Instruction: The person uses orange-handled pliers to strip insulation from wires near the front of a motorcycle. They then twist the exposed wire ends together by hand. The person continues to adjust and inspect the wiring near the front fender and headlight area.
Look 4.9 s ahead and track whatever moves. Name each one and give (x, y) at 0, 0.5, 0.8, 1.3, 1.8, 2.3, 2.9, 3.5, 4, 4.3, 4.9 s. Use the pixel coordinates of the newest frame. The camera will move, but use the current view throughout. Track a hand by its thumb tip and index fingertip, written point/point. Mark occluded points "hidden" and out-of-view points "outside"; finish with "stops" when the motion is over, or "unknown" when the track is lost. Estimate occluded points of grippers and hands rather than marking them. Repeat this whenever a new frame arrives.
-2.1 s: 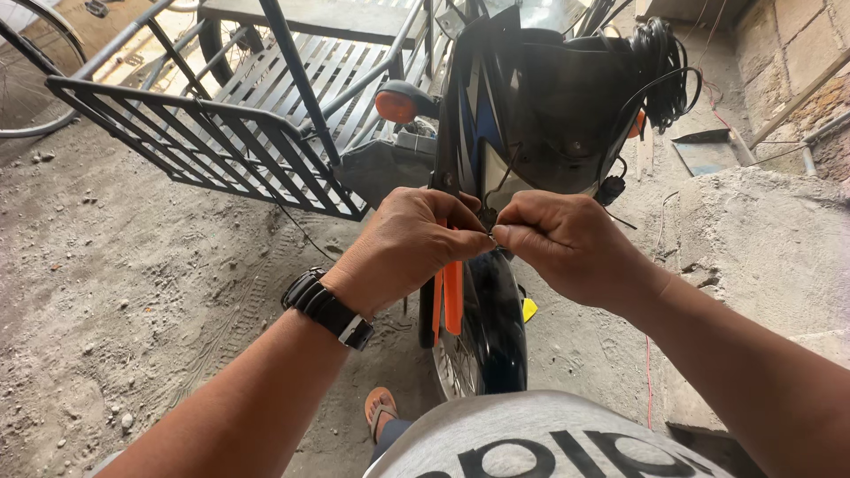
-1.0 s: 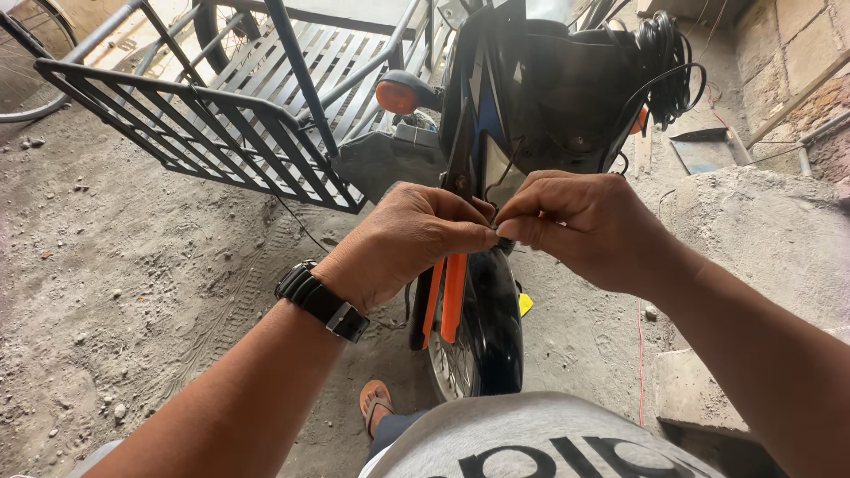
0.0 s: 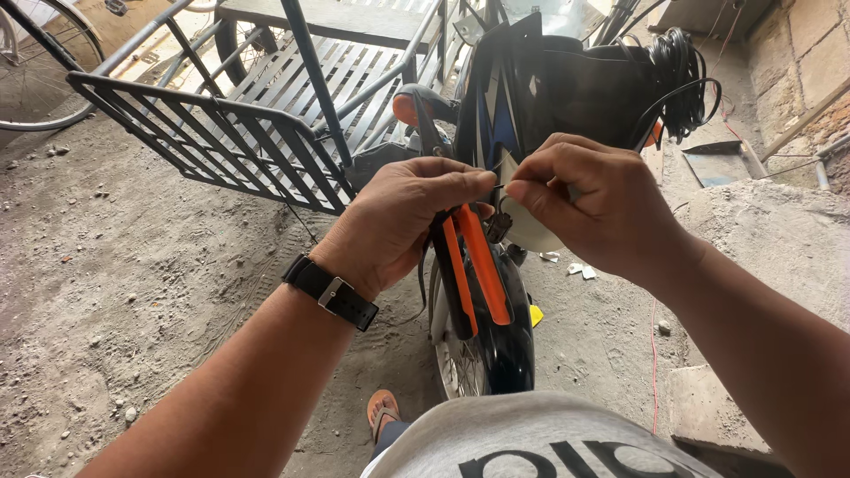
orange-handled pliers: (452, 216) (457, 223) (456, 223) (455, 219) (448, 210) (462, 217) (454, 218) (454, 224) (464, 230) (464, 222) (451, 225)
thick black cable piece: (421, 276) (418, 290) (416, 294) (421, 286) (415, 280) (415, 290) (420, 278) (420, 285) hidden hidden hidden
left hand: (479, 176)/(485, 178) (491, 203)/(490, 197) (492, 203)/(491, 198) (485, 197)/(488, 188) (485, 187)/(484, 179) (503, 200)/(501, 197) (486, 197)/(490, 198) (484, 204)/(489, 203) (495, 207)/(497, 203) (501, 209)/(498, 203) (478, 200)/(484, 206)
right hand: (514, 189)/(522, 188) (521, 185)/(535, 227) (532, 168)/(534, 220) (512, 208)/(514, 208) (520, 208)/(512, 190) (531, 187)/(530, 219) (508, 209)/(510, 204) (523, 216)/(521, 208) (513, 213)/(523, 212) (524, 199)/(527, 222) (506, 220)/(504, 212)

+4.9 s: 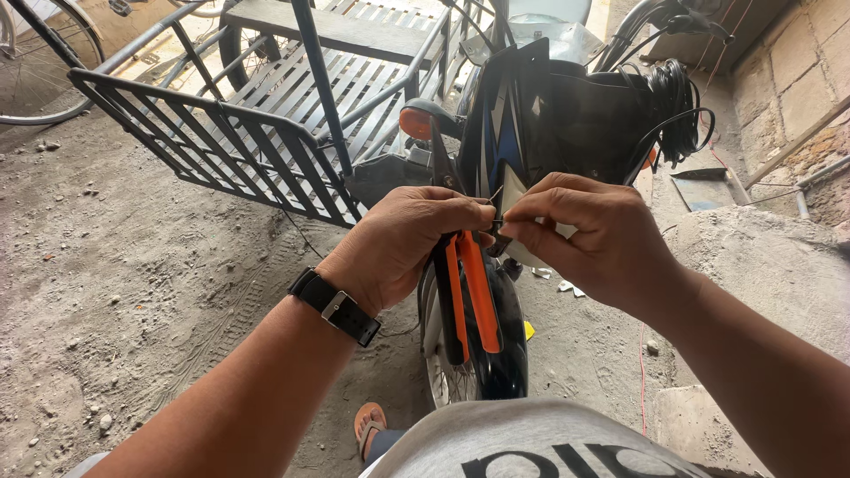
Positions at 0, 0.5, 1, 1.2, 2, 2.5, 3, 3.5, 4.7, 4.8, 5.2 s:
orange-handled pliers: (457, 232) (454, 237) (463, 252) (466, 257) (462, 257) (461, 252) (462, 260) (454, 254) (469, 252) (469, 252) (462, 247)
short wire with black connector: (499, 228) (496, 231) (505, 235) (507, 243) (502, 240) (506, 240) (504, 245) (499, 243) (517, 238) (516, 237) (509, 241)
left hand: (485, 209)/(489, 215) (480, 208)/(480, 212) (494, 237)/(496, 231) (500, 241)/(502, 239) (488, 234)/(494, 230) (493, 235)/(494, 231) (489, 235)/(494, 233) (484, 228)/(486, 224) (507, 230)/(508, 233) (506, 231)/(508, 233) (503, 252)/(500, 242)
right hand: (511, 229)/(509, 221) (503, 235)/(505, 222) (519, 245)/(519, 245) (520, 247)/(522, 253) (511, 245)/(507, 235) (520, 218)/(530, 255) (514, 253)/(514, 239) (508, 239)/(520, 237) (526, 231)/(521, 228) (524, 237)/(522, 232) (521, 245)/(522, 245)

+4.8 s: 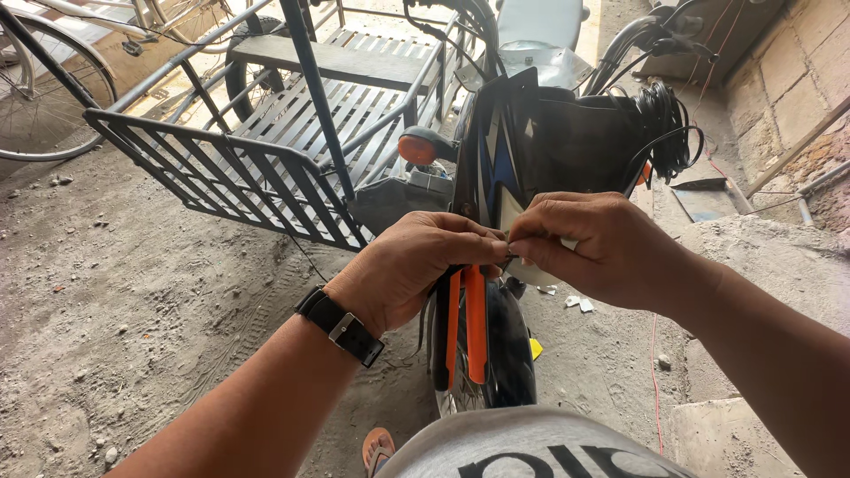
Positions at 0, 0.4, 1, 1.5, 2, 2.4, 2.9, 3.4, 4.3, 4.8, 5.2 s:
orange-handled pliers: (465, 268) (459, 264) (451, 274) (454, 272) (452, 256) (455, 261) (455, 269) (452, 266) (458, 264) stops
thick black cable piece: (421, 325) (410, 322) (407, 330) (411, 324) (401, 321) (407, 327) (408, 328) (405, 327) (416, 325) stops
left hand: (500, 247)/(503, 249) (498, 267)/(495, 258) (489, 256)/(491, 256) (484, 254)/(491, 256) (494, 252)/(495, 242) (496, 252)/(493, 245) (495, 256)/(495, 252) (496, 260)/(496, 249) (496, 250)/(497, 244) stops
right hand: (518, 252)/(516, 247) (516, 260)/(517, 260) (527, 247)/(507, 231) (508, 255)/(499, 245) (518, 237)/(524, 255) (518, 216)/(538, 261) (514, 257)/(509, 249) (511, 252)/(514, 260) (513, 248)/(510, 246) (511, 227)/(522, 247) (516, 226)/(531, 260)

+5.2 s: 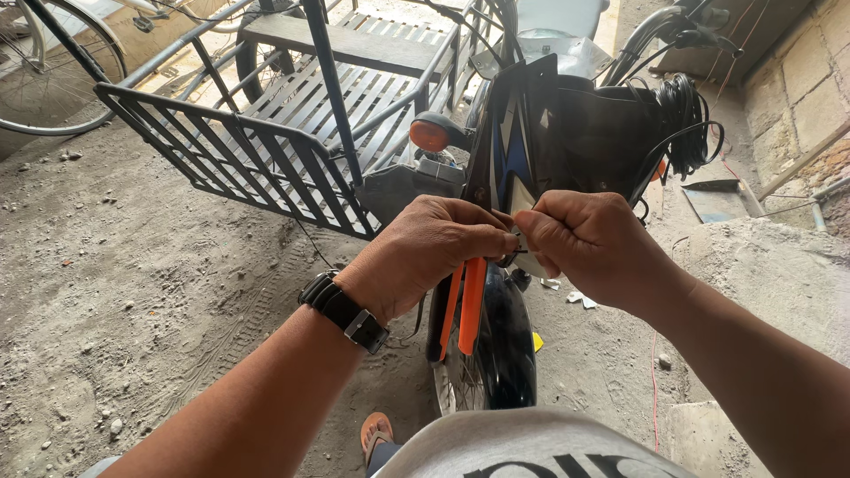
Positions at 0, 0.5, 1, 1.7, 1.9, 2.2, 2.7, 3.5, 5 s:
orange-handled pliers: (469, 252) (465, 256) (462, 258) (458, 255) (462, 253) (460, 254) (457, 254) (457, 251) (578, 238)
left hand: (507, 242)/(511, 239) (504, 246)/(506, 244) (505, 266)/(504, 263) (507, 254)/(503, 248) (505, 254)/(501, 246) (503, 252)/(506, 243) (496, 248)/(498, 241) (502, 252)/(501, 246) (521, 197)/(525, 196)
right hand: (526, 218)/(539, 254) (522, 256)/(508, 239) (521, 252)/(529, 269) (513, 249)/(506, 246) (514, 239)/(518, 250) (512, 236)/(524, 256) (522, 244)/(508, 230) (512, 222)/(524, 242) (564, 289)/(560, 264)

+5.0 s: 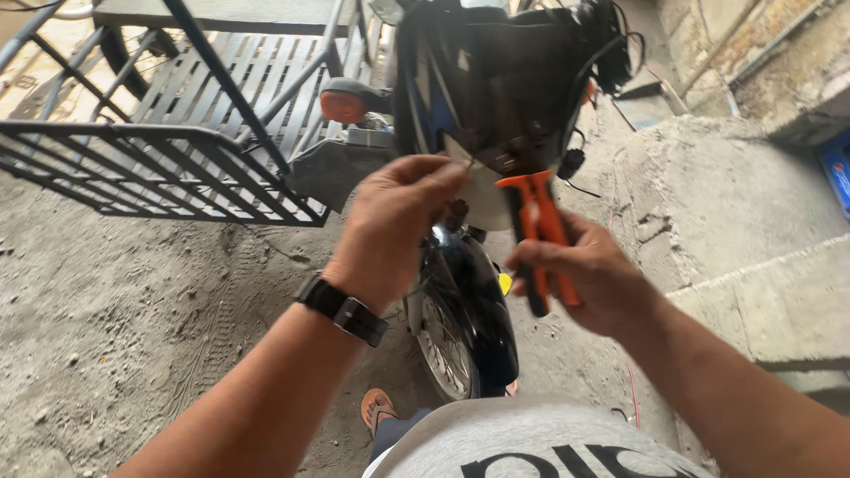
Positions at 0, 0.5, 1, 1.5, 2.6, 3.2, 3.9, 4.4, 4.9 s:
orange-handled pliers: (527, 193) (628, 159) (600, 119) (562, 176) (435, 110) (250, 142) (232, 146) (222, 140) (348, 209)
thick black cable piece: hidden (404, 206) (416, 231) (405, 226) (422, 181) (262, 179) (236, 176) (225, 200) (355, 246)
long thin black wire: (259, 238) (259, 238) (259, 238) (259, 238) (259, 238) (259, 238) (87, 186) (185, 268) (302, 322)
left hand: (459, 168)/(463, 163) (408, 127)/(404, 128) (354, 129)/(400, 158) (391, 133)/(413, 151) (406, 149)/(415, 147) (140, 199)/(146, 205) (127, 151)/(133, 163) (186, 187)/(199, 194) (281, 220)/(309, 220)
right hand: (526, 249)/(516, 222) (623, 206)/(609, 193) (612, 164)/(586, 135) (594, 215)/(555, 187) (439, 192)/(422, 146) (251, 198)/(258, 175) (218, 191)/(239, 171) (213, 185)/(227, 169) (367, 255)/(364, 239)

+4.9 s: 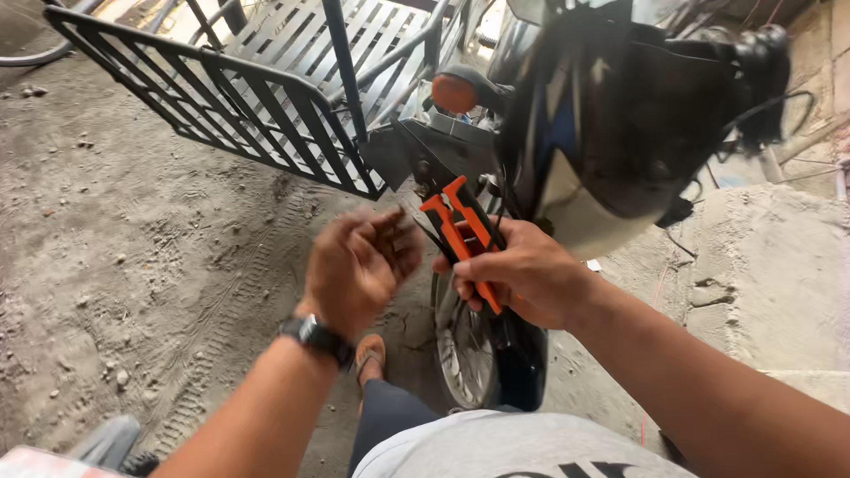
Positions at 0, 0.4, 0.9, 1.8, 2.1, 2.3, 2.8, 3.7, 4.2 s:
orange-handled pliers: (449, 212) (521, 268) (567, 305) (532, 207) (535, 143) (522, 136) (550, 138) (591, 146) (609, 167)
thick black cable piece: (449, 252) (560, 316) (595, 352) (568, 273) (574, 223) (567, 205) (561, 213) (567, 221) (559, 254)
long thin black wire: (370, 324) (446, 379) (437, 266) (344, 294) (378, 327) (389, 332) (399, 340) (395, 332) (406, 368)
left hand: (375, 211)/(402, 216) (464, 258)/(486, 286) (330, 181)/(332, 173) (337, 161)/(363, 123) (417, 204)/(432, 166) (448, 231)/(453, 201) (455, 233)/(456, 245) (416, 192)/(439, 193) (475, 242)/(484, 246)
right hand: (465, 266)/(456, 247) (527, 336)/(513, 308) (559, 371)/(555, 345) (503, 294)/(508, 257) (494, 226)/(501, 176) (493, 207)/(494, 173) (489, 210)/(505, 164) (517, 216)/(536, 178) (525, 248)/(538, 213)

